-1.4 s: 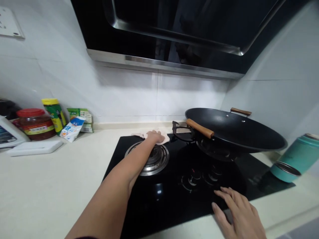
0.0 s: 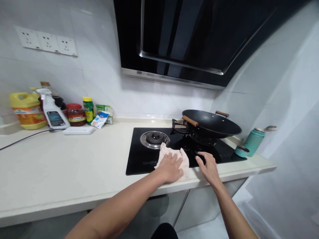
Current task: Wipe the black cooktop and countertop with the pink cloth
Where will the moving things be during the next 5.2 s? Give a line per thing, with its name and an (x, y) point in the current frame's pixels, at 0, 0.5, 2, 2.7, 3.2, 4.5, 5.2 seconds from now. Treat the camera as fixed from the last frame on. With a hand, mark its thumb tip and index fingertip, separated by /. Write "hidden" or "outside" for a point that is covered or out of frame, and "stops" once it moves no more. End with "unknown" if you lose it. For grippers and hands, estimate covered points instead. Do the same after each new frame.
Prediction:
pink cloth: (172, 162) (161, 168) (207, 150) (176, 166) (176, 137) (127, 184) (213, 165)
left hand: (184, 169)/(183, 159) (142, 158)/(145, 153) (124, 178)/(125, 168) (125, 180)/(126, 169) (123, 180)/(126, 169) (117, 171)/(122, 160) (121, 173)/(126, 164)
right hand: (196, 157)/(196, 153) (147, 180)/(151, 158) (201, 145)/(203, 143) (168, 163)/(169, 158) (172, 132)/(176, 128) (120, 198)/(129, 182) (209, 163)/(216, 164)

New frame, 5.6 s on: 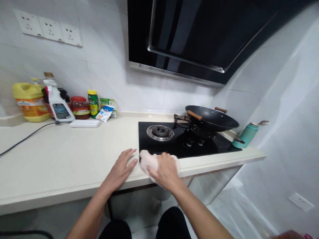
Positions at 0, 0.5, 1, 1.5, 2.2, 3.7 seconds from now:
pink cloth: (156, 165) (145, 153) (157, 152) (149, 161) outside (125, 183)
left hand: (134, 159)/(136, 150) (103, 153)/(103, 147) (175, 152)/(168, 142) (169, 167)/(164, 154) (44, 181)/(37, 176) (135, 193)/(141, 179)
right hand: (148, 168)/(156, 162) (152, 138)/(147, 145) (187, 148)/(185, 149) (184, 153)/(183, 153) (182, 156)/(182, 155) (187, 154)/(185, 155)

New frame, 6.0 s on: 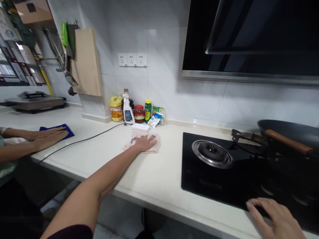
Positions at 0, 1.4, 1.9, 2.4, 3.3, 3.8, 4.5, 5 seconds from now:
pink cloth: (143, 142) (159, 137) (172, 130) (171, 145) (181, 149) (194, 132) (237, 152) (241, 168)
left hand: (156, 142)/(154, 137) (170, 136)/(169, 133) (179, 131)/(178, 128) (185, 145)/(182, 140) (196, 149)/(192, 142) (205, 135)/(201, 131) (258, 159)/(247, 149) (264, 177)/(258, 168)

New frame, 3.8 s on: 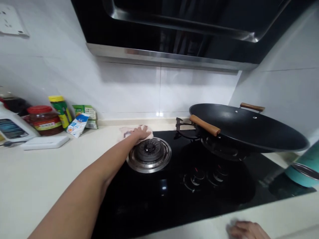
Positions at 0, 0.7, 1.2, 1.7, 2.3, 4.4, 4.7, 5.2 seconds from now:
pink cloth: (136, 133) (176, 146) (174, 169) (138, 192) (107, 172) (194, 153) (178, 157) (157, 187)
left hand: (148, 134)/(145, 130) (192, 150)/(185, 141) (192, 175)/(190, 162) (154, 200)/(159, 175) (125, 174)/(127, 159) (111, 188)/(119, 186) (113, 189)/(120, 186) (110, 190)/(116, 186)

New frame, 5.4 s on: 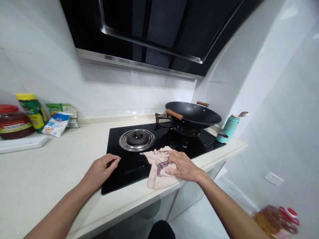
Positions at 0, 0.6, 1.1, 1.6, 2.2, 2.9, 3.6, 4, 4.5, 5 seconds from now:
pink cloth: (162, 167) (200, 156) (191, 145) (184, 142) (180, 144) (183, 149) (189, 159) (237, 167) (209, 172) (180, 176)
left hand: (120, 160)/(121, 161) (122, 161)/(123, 162) (124, 161)/(125, 161) (123, 161)/(124, 162) (124, 163)/(124, 163) (124, 164)/(124, 164) (124, 163)/(123, 164) (124, 164)/(124, 164) (123, 165)/(126, 166) (127, 197)/(133, 178)
right hand: (165, 171)/(168, 166) (203, 150)/(199, 139) (187, 139)/(184, 136) (176, 140)/(173, 141) (183, 156)/(182, 159) (186, 158)/(186, 154) (188, 167)/(185, 152) (230, 157)/(229, 156) unknown

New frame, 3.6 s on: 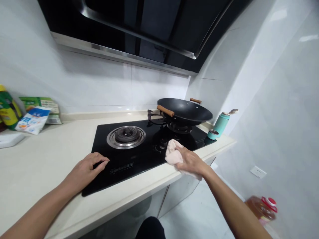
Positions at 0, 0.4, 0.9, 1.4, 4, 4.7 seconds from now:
pink cloth: (178, 156) (225, 164) (198, 169) (169, 174) outside (26, 218)
left hand: (109, 163)/(109, 163) (109, 163)/(110, 163) (108, 165)/(111, 166) (108, 199)/(117, 179) outside (40, 224)/(42, 191)
right hand: (178, 165)/(175, 149) (219, 154)/(218, 153) unknown

